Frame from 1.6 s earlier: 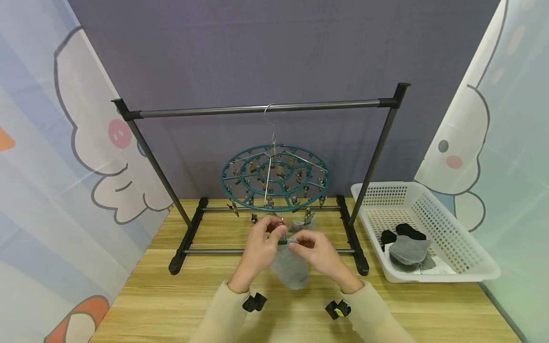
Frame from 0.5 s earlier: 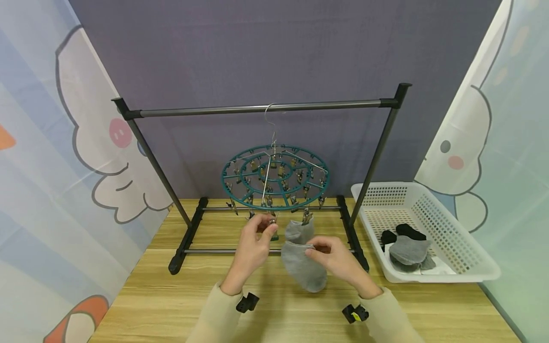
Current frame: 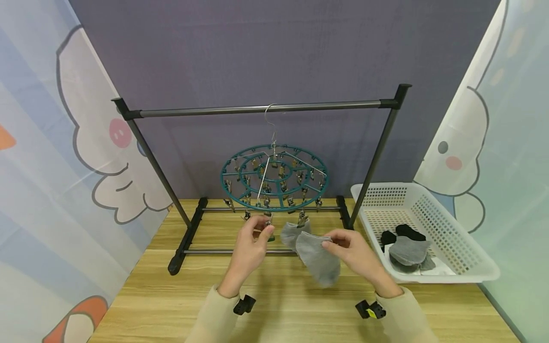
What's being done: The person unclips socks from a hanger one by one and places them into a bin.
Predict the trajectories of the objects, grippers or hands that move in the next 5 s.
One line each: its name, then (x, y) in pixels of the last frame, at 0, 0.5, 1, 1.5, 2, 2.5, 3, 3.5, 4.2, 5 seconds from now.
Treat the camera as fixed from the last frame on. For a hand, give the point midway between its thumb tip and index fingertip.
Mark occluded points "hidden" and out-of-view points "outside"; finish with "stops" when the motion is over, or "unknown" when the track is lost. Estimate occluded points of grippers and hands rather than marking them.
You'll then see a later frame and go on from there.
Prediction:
gray ankle sock: (318, 258) (342, 244) (369, 229) (400, 225) (407, 240) (405, 245) (406, 250) stops
left hand: (273, 226) (266, 224) (258, 223) stops
right hand: (323, 247) (351, 231) (385, 216) (416, 211) (425, 222) (426, 237) (429, 238) (409, 224) (353, 231) (306, 237)

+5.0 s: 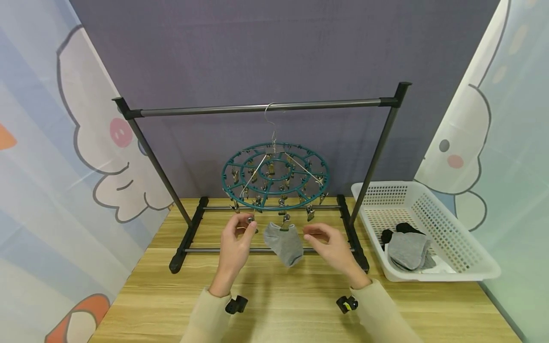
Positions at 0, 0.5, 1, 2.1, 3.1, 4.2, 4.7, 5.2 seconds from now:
gray ankle sock: (285, 244) (284, 243) (283, 245) (285, 254) (289, 262) (287, 262) (291, 266) (307, 257)
left hand: (253, 221) (253, 222) (253, 221) (252, 220) (284, 220) (285, 227) (282, 225) (279, 225)
right hand: (304, 236) (293, 236) (289, 242) (286, 247) (285, 249) (286, 248) (290, 254) (311, 248)

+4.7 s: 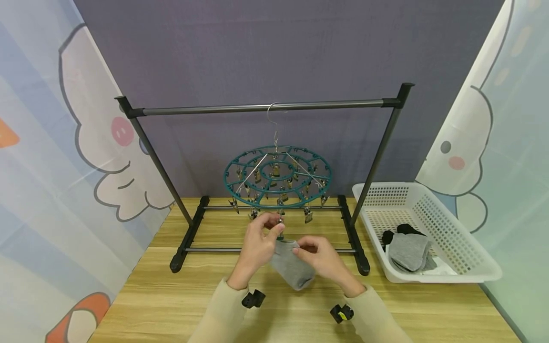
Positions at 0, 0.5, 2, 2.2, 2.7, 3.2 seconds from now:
gray ankle sock: (293, 266) (309, 258) (385, 220) (393, 224) (404, 239) (405, 251)
right hand: (292, 254) (312, 249) (404, 209) (412, 211) (423, 222) (430, 238)

